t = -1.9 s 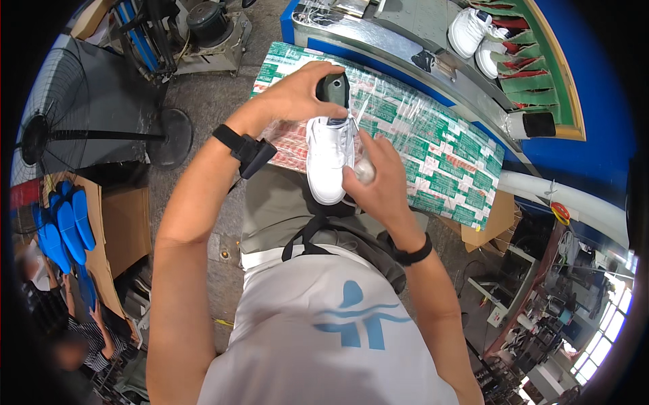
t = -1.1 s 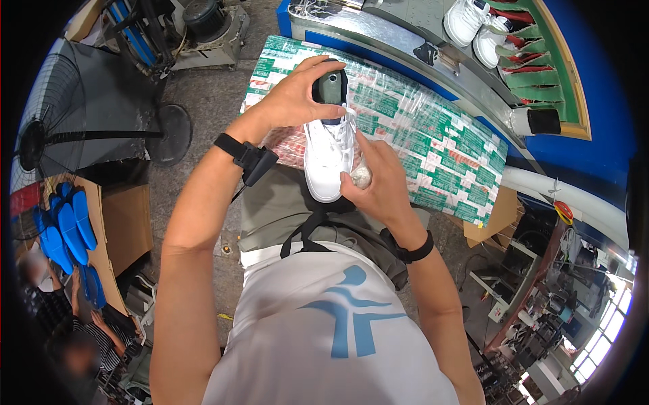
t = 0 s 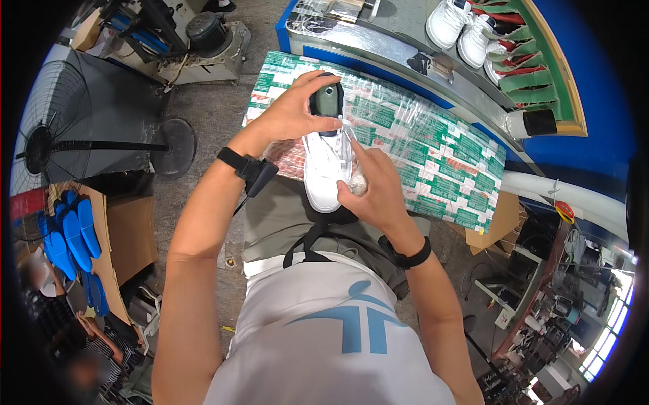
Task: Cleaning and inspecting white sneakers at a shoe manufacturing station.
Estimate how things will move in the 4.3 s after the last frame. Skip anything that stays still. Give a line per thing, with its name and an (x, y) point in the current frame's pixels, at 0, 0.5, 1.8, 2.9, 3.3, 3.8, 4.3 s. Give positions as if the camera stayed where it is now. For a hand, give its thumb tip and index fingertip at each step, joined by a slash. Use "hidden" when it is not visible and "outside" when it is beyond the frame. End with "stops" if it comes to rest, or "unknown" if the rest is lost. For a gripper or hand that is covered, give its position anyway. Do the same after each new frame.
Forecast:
white sneaker with green last: (328, 154) (328, 150) (331, 153) (345, 125) (303, 126) (312, 31) outside
tool with white wrapped handle: (358, 182) (334, 207) (371, 190) (379, 167) (381, 160) (391, 162) (387, 160)
right hand: (341, 189)/(355, 146) (324, 207)/(334, 159) (355, 195)/(371, 161) (348, 160)/(348, 148) (369, 161)/(389, 135) (382, 162)/(395, 147) (377, 160)/(389, 146)

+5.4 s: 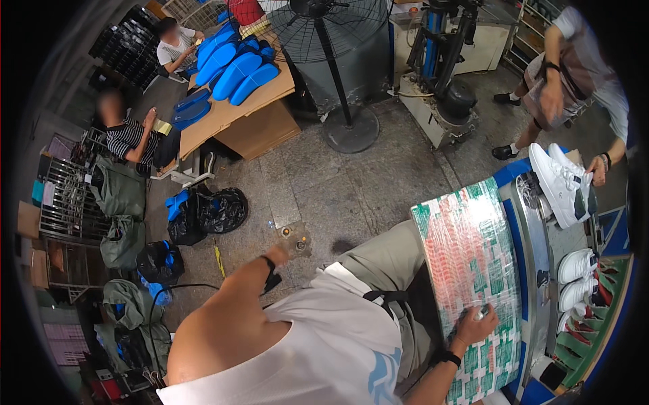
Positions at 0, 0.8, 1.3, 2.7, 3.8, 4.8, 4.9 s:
white sneaker with navy collar: (577, 265) (577, 265) (577, 265) (577, 265) (572, 259) (557, 181) (560, 180)
tool with white wrapped handle: (480, 315) (475, 305) (474, 301) (477, 313) stops
left hand: (290, 259)/(285, 262) (409, 231)/(419, 212) unknown
right hand: (481, 308)/(491, 306) (472, 302)/(483, 302) (473, 297)/(484, 297) (474, 305)/(486, 305) stops

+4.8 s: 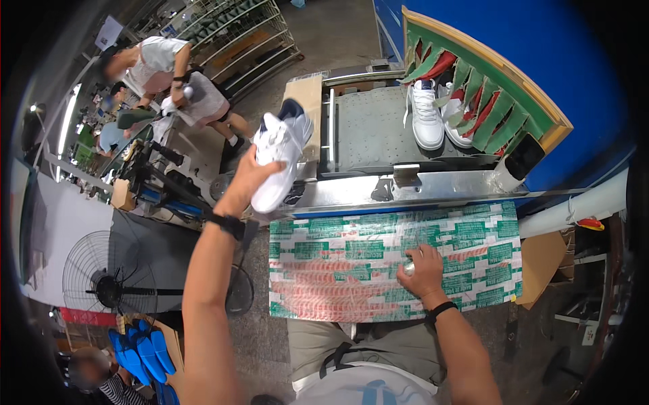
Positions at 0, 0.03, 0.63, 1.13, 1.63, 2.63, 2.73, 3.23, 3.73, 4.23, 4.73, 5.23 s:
white sneaker with navy collar: (279, 154) (281, 146) (296, 117) stops
white sneaker with green last: (426, 114) (426, 114) (421, 111) (407, 110) (342, 288) (339, 297) (335, 301) (338, 301) (340, 309) (343, 305) (341, 306) (342, 301)
tool with white wrapped handle: (410, 266) (409, 267) (405, 270) (403, 269) (418, 254) (347, 327) (346, 327) (336, 344) (367, 343) (397, 357) (376, 353) (343, 337)
left hand: (285, 168)/(278, 148) (285, 158)/(279, 137) (413, 127)/(391, 113) (409, 114)/(404, 115) (362, 295)/(326, 260) (333, 282)/(326, 266) (337, 286)/(328, 264) (338, 285)/(334, 262) (343, 293)/(335, 262) (344, 279)/(341, 255) (344, 280)/(339, 255) (349, 282)/(342, 256)
right hand: (403, 266)/(410, 255) (403, 265)/(410, 254) (395, 268)/(403, 254) (396, 268)/(403, 254) (410, 257)/(415, 247) (344, 330)/(336, 298) (345, 329)/(336, 297) (328, 351)/(328, 313) (352, 353)/(352, 319) (386, 361)/(380, 325) (368, 354)/(364, 317) (340, 340)/(336, 305)

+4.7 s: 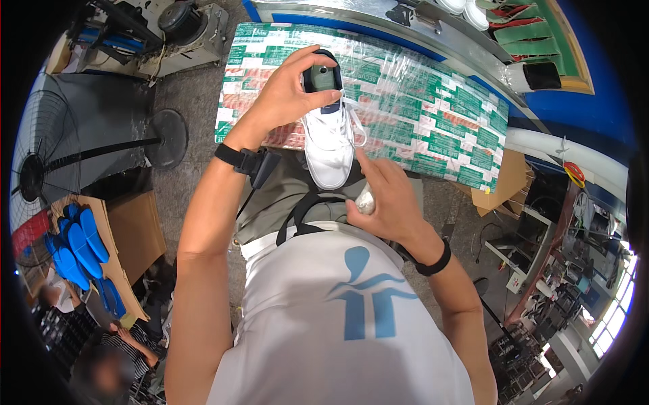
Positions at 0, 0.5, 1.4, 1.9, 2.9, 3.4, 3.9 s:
white sneaker with green last: (328, 129) (331, 122) (289, 114) outside outside stops
white sneaker with green last: (452, 4) (452, 4) (452, 4) (452, 4) outside (328, 83) (325, 82)
tool with white wrapped handle: (365, 200) (320, 174) (353, 137) (405, 118) (408, 130) (429, 106) hidden
left hand: (334, 97)/(334, 67) (342, 101)/(339, 68) (289, 105)/(276, 94) outside outside (349, 97)/(299, 60) (349, 82)/(322, 59)
right hand: (350, 201)/(359, 145) (314, 180)/(319, 127) (343, 141)/(348, 108) (400, 115)/(412, 96) (401, 124)/(410, 109) (419, 105)/(425, 93) (422, 91)/(435, 81)

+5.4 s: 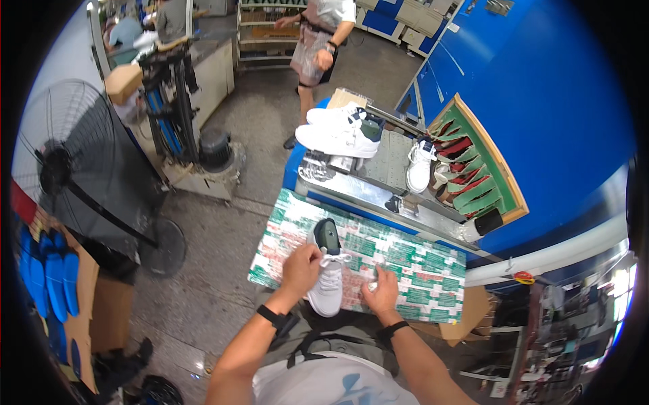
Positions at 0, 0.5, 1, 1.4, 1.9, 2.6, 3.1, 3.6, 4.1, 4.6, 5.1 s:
white sneaker with green last: (327, 271) (340, 268) (339, 270) (325, 269) (329, 283) (327, 272) (327, 263) (328, 274) (341, 269) (332, 269) (334, 272)
tool with white wrapped handle: (372, 287) (391, 233) hidden hidden hidden (333, 293) (312, 288) (347, 326) (364, 300) (381, 271) (350, 288)
left hand: (327, 262)/(323, 262) (327, 264)/(325, 254) (326, 261)/(323, 257) (344, 286)/(330, 283) (281, 221)/(289, 227) (341, 247)/(337, 212) (336, 250)/(337, 216) (340, 266)/(340, 264) (352, 224)/(347, 235) (346, 169)/(340, 172) (339, 247)/(335, 212)
right hand: (366, 285)/(379, 267) (380, 237)/(408, 200) (402, 64)/(409, 55) (379, 255)/(374, 239) (362, 286)/(352, 278) (328, 292)/(334, 259) (305, 303)/(309, 279) (339, 328)/(340, 297) (401, 53)/(421, 40) (370, 275)/(373, 252) (341, 293)/(349, 259)

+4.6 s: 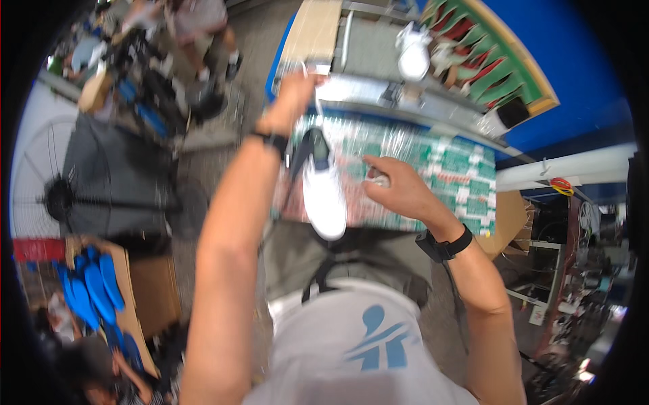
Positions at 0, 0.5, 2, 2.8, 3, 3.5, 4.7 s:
white sneaker with green last: (322, 187) (321, 189) (322, 189) (324, 191) (325, 191) (323, 188) (320, 50)
tool with white wrapped handle: (377, 179) (349, 204) (376, 226) (357, 236) (351, 231) (327, 231) (396, 182)
left hand: (317, 76)/(315, 82) (330, 160)/(319, 124) (327, 160)/(316, 124) (332, 161)/(318, 129) (334, 162)/(318, 128) (334, 161)/(317, 128) (316, 68)/(304, 39)
right hand: (363, 185)/(366, 158) (340, 212)/(340, 172) (369, 235)/(363, 200) (351, 240)/(349, 199) (341, 231)/(339, 189) (321, 234)/(323, 193) (388, 180)/(392, 164)

